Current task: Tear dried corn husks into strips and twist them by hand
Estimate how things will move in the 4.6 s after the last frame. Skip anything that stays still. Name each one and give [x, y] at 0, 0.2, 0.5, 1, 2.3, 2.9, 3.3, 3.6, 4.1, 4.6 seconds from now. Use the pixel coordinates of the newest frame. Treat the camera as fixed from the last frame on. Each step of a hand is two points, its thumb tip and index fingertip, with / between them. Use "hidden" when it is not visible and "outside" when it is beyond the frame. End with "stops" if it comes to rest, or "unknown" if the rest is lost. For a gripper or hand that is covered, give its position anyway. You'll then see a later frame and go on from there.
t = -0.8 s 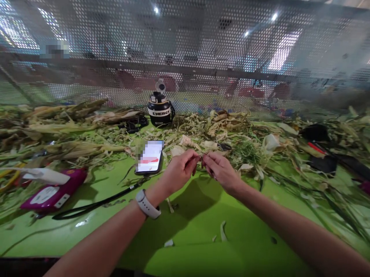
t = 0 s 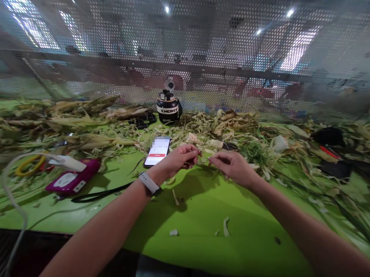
knotted corn husk strip: [203, 157] [207, 157] [216, 164] [207, 151] [216, 165] [205, 179] [202, 147] [207, 154] [204, 159] [203, 159]
left hand: [202, 153]/[198, 157] [204, 155]/[201, 160] [210, 171]/[212, 175] [203, 152]/[201, 155] [202, 171]/[210, 173] [198, 176]/[199, 179] [196, 152]/[196, 151] [204, 155]/[200, 157] [203, 153]/[202, 159] [200, 153]/[200, 159]
right hand: [209, 159]/[212, 167] [216, 158]/[220, 164] [227, 156]/[228, 158] [217, 159]/[222, 164] [223, 156]/[217, 158] [234, 152]/[234, 159] [229, 147]/[226, 142] [210, 160]/[206, 162] [208, 162]/[210, 173] [208, 166]/[209, 172]

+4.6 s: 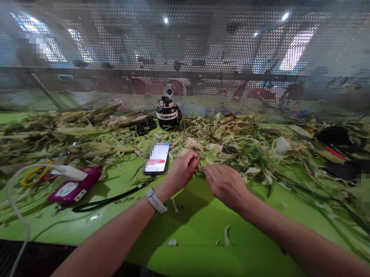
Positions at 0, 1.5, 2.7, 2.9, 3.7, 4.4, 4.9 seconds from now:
knotted corn husk strip: [202, 165] [200, 165] [206, 158] [207, 160] [205, 153] [197, 147] [191, 150]
left hand: [199, 159]/[199, 164] [199, 156]/[200, 157] [199, 161]/[200, 165] [199, 160]/[200, 166] [201, 159]/[201, 161] [193, 148]/[191, 151] [191, 146]/[189, 150]
right hand: [207, 172]/[208, 177] [204, 170]/[206, 178] [229, 159]/[226, 163] [226, 168]/[226, 172] [213, 170]/[217, 174] [266, 166]/[225, 149] [243, 141]/[244, 141]

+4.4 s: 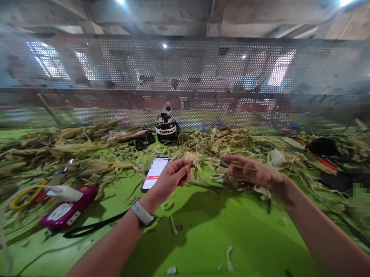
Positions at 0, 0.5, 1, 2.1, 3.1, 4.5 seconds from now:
knotted corn husk strip: [195, 163] [190, 166] [199, 176] [198, 178] [201, 177] [202, 179]
left hand: [191, 164]/[189, 167] [189, 162]/[187, 165] [198, 172]/[199, 175] [195, 172]/[198, 172] [199, 177]/[203, 176] [200, 180]/[203, 177]
right hand: [261, 182]/[222, 164] [238, 156]/[239, 156] [205, 182]/[204, 188] [200, 185]/[203, 194] [201, 180]/[205, 191] [198, 183]/[205, 193]

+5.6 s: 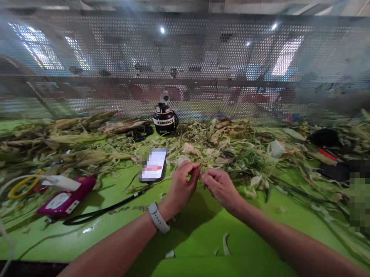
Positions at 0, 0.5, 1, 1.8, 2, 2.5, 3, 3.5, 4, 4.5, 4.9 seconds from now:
knotted corn husk strip: [202, 171] [205, 171] [212, 179] [216, 179] [213, 177] [214, 181] [210, 182] [217, 193] [214, 191] [212, 191] [212, 194]
left hand: [200, 168]/[202, 168] [202, 173]/[204, 167] [211, 179]/[213, 191] [210, 185]/[211, 187] [210, 183]/[211, 185] [210, 190]/[214, 190] [214, 182]/[212, 187] [216, 193]/[213, 203] [213, 187]/[207, 197] [213, 187]/[210, 195] [214, 191]/[212, 193]
right hand: [202, 176]/[206, 187] [206, 173]/[213, 183] [214, 169]/[220, 177] [215, 169]/[220, 176] [217, 165]/[215, 168] [217, 165]/[215, 164] [212, 170]/[212, 172] [219, 176]/[216, 174] [223, 166]/[222, 167] [216, 195]/[216, 193] [220, 192]/[217, 195]

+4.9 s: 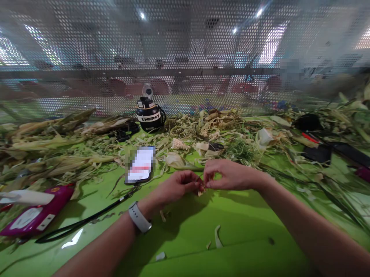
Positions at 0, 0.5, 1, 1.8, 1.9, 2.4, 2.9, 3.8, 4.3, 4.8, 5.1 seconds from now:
knotted corn husk strip: [202, 189] [204, 187] [205, 194] [205, 191] [205, 192] [203, 190] [202, 191] [203, 187] [200, 187] [208, 183] [207, 184]
left hand: [204, 186]/[203, 188] [203, 190]/[203, 188] [204, 192]/[202, 192] [202, 193]/[205, 191] [201, 192]/[204, 190] [200, 188]/[203, 187] [200, 187]/[198, 190] [199, 186]/[200, 189] [193, 182]/[194, 187] [198, 174]/[198, 176] [202, 176]/[199, 179]
right hand: [210, 186]/[208, 189] [210, 193]/[205, 189] [211, 195]/[205, 191] [210, 193]/[209, 190] [210, 194]/[208, 191] [211, 188]/[210, 187] [208, 190]/[206, 190] [210, 180]/[205, 182] [222, 184]/[219, 187] [215, 188]/[218, 187] [216, 190]/[216, 187]

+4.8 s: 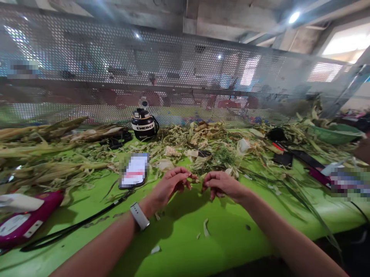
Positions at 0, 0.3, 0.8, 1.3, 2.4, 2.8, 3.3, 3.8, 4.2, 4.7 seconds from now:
knotted corn husk strip: [197, 182] [197, 183] [198, 182] [195, 186] [193, 178] [194, 177] [190, 182] [192, 180] [192, 182] [189, 185]
left hand: [189, 174]/[189, 176] [192, 175]/[190, 179] [194, 178]/[194, 178] [193, 183]/[191, 177] [194, 179]/[192, 176] [194, 181]/[191, 176] [191, 180]/[188, 178] [192, 180]/[185, 178] [192, 181]/[191, 184] [194, 182]/[195, 184]
right hand: [204, 186]/[205, 186] [204, 187]/[205, 186] [206, 173]/[206, 179] [201, 183]/[205, 189] [194, 164]/[196, 169] [196, 166]/[199, 173] [192, 183]/[194, 186] [196, 170]/[199, 176] [194, 180]/[195, 184] [188, 190]/[188, 194]

